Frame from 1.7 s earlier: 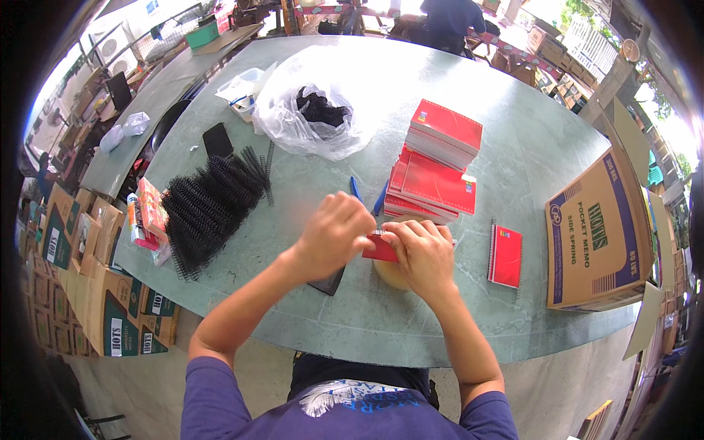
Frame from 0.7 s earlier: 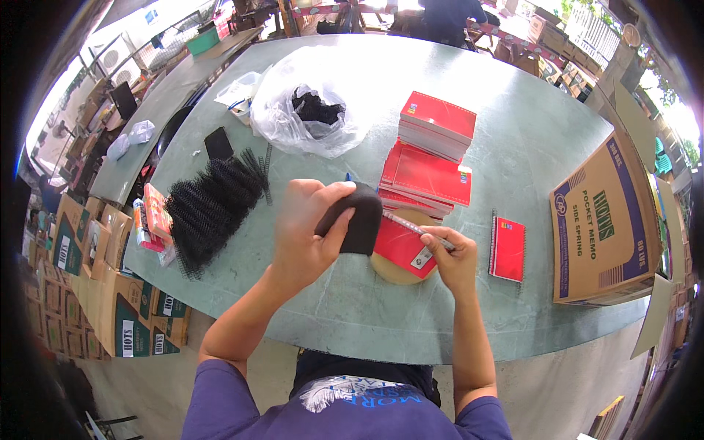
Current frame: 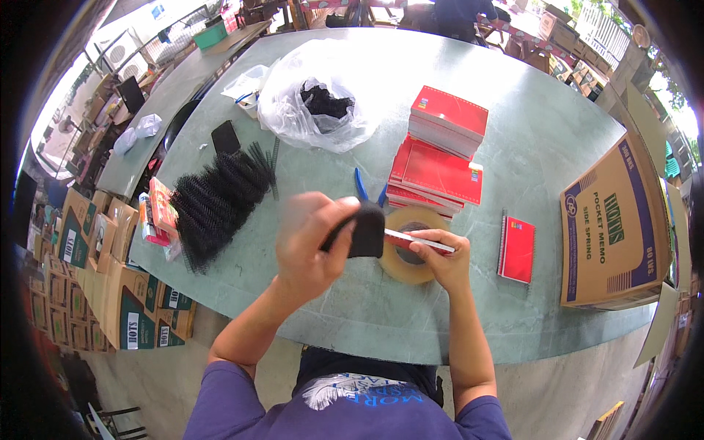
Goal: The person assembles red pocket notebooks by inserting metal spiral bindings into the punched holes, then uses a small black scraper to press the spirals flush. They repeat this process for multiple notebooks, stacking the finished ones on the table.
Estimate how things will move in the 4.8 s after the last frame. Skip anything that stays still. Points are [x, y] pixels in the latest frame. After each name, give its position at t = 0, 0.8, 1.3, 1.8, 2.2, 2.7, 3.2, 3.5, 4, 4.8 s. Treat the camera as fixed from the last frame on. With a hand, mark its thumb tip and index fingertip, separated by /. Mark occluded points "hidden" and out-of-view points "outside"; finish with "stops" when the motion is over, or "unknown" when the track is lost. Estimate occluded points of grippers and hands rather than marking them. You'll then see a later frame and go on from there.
red pocket notebook: [416, 243] [401, 237] [403, 234] [404, 235] [403, 237] [408, 230] [410, 233] [406, 230] [419, 245] [414, 245]
black scraper: [356, 230] [346, 277] [346, 277] [346, 277] [346, 277] [346, 277] [346, 277] [346, 277] [377, 247] [394, 279]
blue-handled pliers: [371, 191] [371, 191] [371, 191] [373, 205] [338, 207] [354, 232] [356, 229] [316, 231] [309, 225] [309, 225]
black spiral binding: [389, 233] [371, 225] [352, 225] [344, 225] [332, 225] [343, 208] [348, 195] [351, 202] [360, 210] [374, 222]
left hand: [358, 231]/[370, 216] [369, 240]/[371, 224] [356, 230]/[359, 214] [353, 218]/[363, 198] [340, 225]/[334, 201] [351, 250]/[342, 225] [348, 243]/[338, 224] [328, 243]/[309, 224] [362, 249]/[375, 220] [395, 259]/[411, 249]
right hand: [410, 245]/[411, 234] [407, 244]/[409, 229] [391, 234]/[394, 218] [388, 236]/[393, 220] [387, 232]/[393, 221] [385, 223]/[392, 216] [385, 226]/[393, 217] [402, 230]/[409, 217] [418, 242]/[419, 232] [417, 257]/[418, 242]

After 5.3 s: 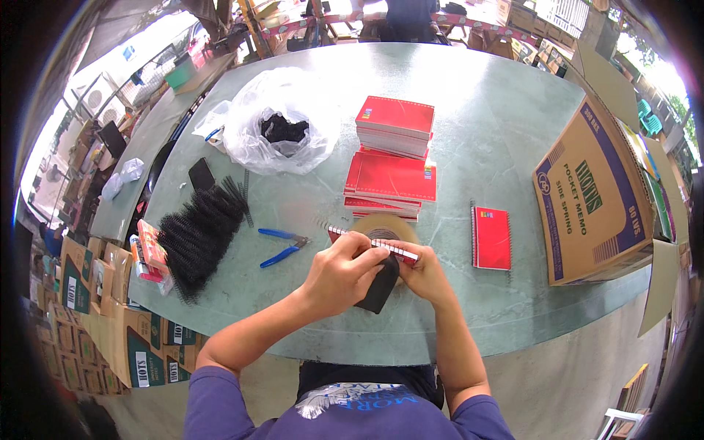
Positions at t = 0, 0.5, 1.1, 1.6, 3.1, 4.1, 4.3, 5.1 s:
red pocket notebook: [374, 249] [369, 248] [370, 250] [372, 249] [493, 237] [490, 230] [495, 230] [486, 238]
red pocket notebook: [396, 177] [396, 177] [396, 177] [396, 177] [396, 177] [371, 243] [376, 243] [381, 248]
black scraper: [375, 284] [365, 324] stops
black spiral binding: [361, 239] [359, 237] [365, 240] [370, 242] [474, 234] [472, 227] [477, 226] [471, 234]
left hand: [376, 268]/[384, 254] [378, 283]/[376, 265] [416, 269]/[423, 256] [412, 271]/[419, 257] [419, 253]/[429, 236] [336, 246]/[345, 238] [340, 244]/[349, 235] [271, 203]/[265, 203]
right hand: [388, 264]/[380, 244] [390, 260]/[382, 243] [409, 267]/[406, 252] [408, 265]/[408, 254] [465, 262]/[484, 246] [462, 249]/[490, 210] [476, 239]/[495, 209] [374, 245]/[372, 235]

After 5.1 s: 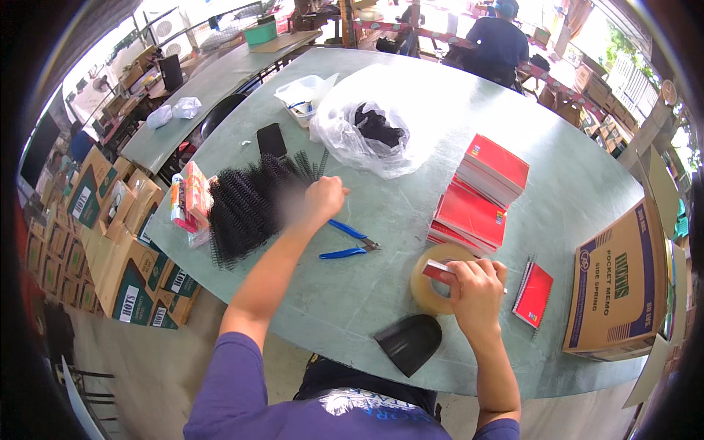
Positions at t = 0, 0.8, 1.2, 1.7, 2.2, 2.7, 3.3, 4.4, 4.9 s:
red pocket notebook: [456, 277] [466, 275] [461, 277] [461, 270] [449, 269] [442, 270] [448, 275] [452, 275] [455, 277]
black scraper: [410, 342] [410, 342] [410, 342] [410, 342] [410, 342] [410, 342] [410, 342] [410, 342] [415, 297]
black spiral binding: hidden hidden hidden hidden [364, 223] [368, 250] [374, 287] [405, 255] [396, 249]
small bunch of black spirals: [330, 181] [363, 226] [384, 216] stops
left hand: [346, 194]/[338, 192] [307, 248]/[308, 239] [348, 276]/[352, 265] [367, 245]/[371, 242] [375, 227]/[382, 219] [342, 284]/[348, 274] [375, 293]/[381, 284] [413, 265]/[404, 250] [413, 297]/[421, 274]
right hand: [451, 273]/[453, 263] [466, 270]/[469, 267] [461, 268]/[466, 266] [461, 266]/[466, 264] [440, 264]/[444, 261] [443, 262]/[448, 257] [439, 271]/[439, 265] [422, 272]/[431, 256] [466, 281]/[466, 271]

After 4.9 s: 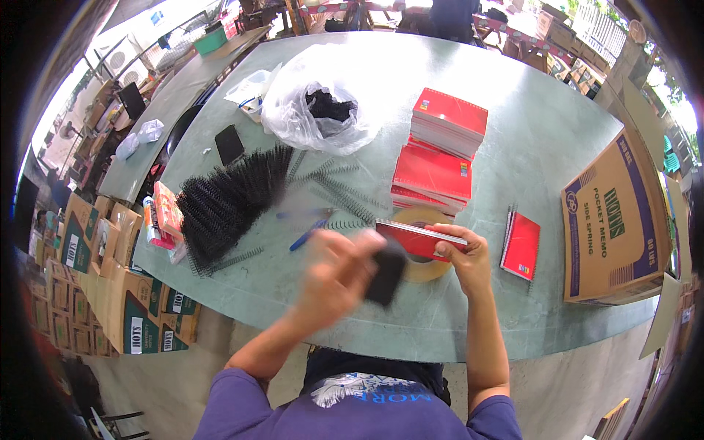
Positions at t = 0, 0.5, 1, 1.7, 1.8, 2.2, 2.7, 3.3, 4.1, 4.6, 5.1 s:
red pocket notebook: [421, 241] [424, 253] [411, 251] [415, 250] [416, 250] [406, 250] [413, 251] [409, 252] [424, 248] [428, 253] [437, 256]
black scraper: [380, 269] [378, 250] [379, 311] [379, 311] [379, 311] [379, 311] [379, 311] [371, 297] [375, 237] [395, 257] [412, 245]
black spiral binding: [354, 224] [367, 235] [382, 246] [378, 236] [373, 242] [378, 241] [378, 237] [365, 233] [406, 237] hidden hidden
left hand: [379, 270]/[379, 244] [359, 240]/[372, 225] [365, 256]/[363, 241] [374, 246]/[367, 232] [373, 243]/[366, 230] [375, 252]/[365, 236] [379, 244]/[358, 234] [374, 274]/[383, 263] [366, 231]/[372, 210] [390, 252]/[400, 239] [401, 232]/[407, 217]
right hand: [435, 243]/[434, 232] [431, 251]/[429, 241] [433, 252]/[432, 236] [408, 250]/[414, 239] [415, 252]/[418, 239] [417, 252]/[414, 242] [414, 251]/[412, 243] [413, 248]/[413, 243] [431, 244]/[434, 234] [427, 256]/[428, 244] [422, 264]/[415, 248]

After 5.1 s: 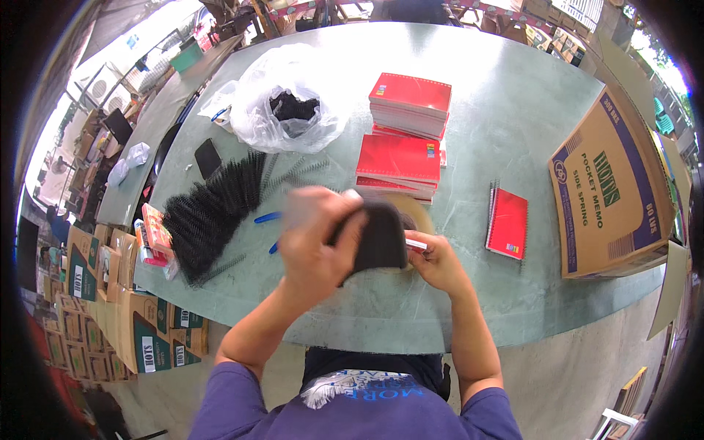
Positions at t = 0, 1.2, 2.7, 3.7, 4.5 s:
red pocket notebook: [414, 244] [396, 245] [377, 241] [506, 221] [504, 223]
black scraper: [372, 238] [385, 313] stops
black spiral binding: hidden [396, 239] [372, 233] [489, 217] [487, 218]
left hand: [362, 225]/[363, 209] [379, 251]/[382, 235] [418, 264]/[422, 251] [404, 276]/[418, 255] [325, 286]/[332, 281]
right hand: [398, 255]/[390, 239] [400, 253]/[400, 232] [420, 259]/[423, 249] [524, 218]/[530, 210] outside

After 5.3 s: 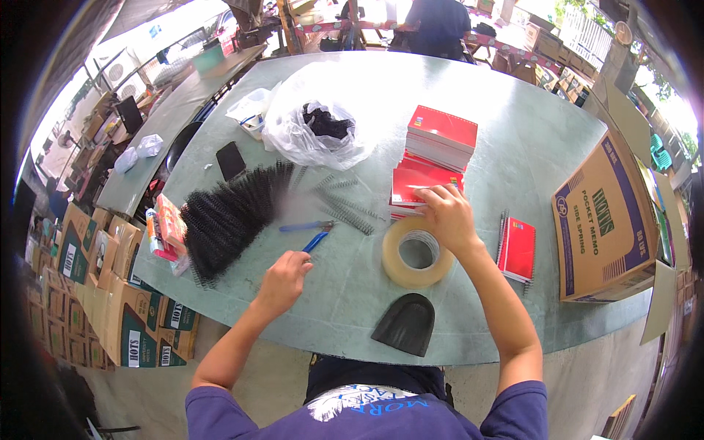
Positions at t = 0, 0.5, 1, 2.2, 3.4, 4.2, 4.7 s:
red pocket notebook: [428, 186] [416, 252] stops
black scraper: [405, 324] [405, 324] [405, 324] [405, 324] [410, 297] [423, 327] [419, 324]
black spiral binding: hidden [351, 259] [373, 248] [364, 244] [383, 233] [401, 251] [403, 241]
left hand: [310, 265]/[308, 256] [355, 264]/[358, 253] [376, 251]/[374, 242] [400, 300]/[398, 283] [404, 264]/[418, 253] [425, 315]/[434, 300] [455, 271]/[462, 255]
right hand: [425, 207]/[421, 194] [416, 248]/[411, 239] [408, 252]/[397, 238] [424, 252]/[425, 242] [431, 263]/[429, 253] [433, 268]/[428, 254] [442, 266]/[440, 255]

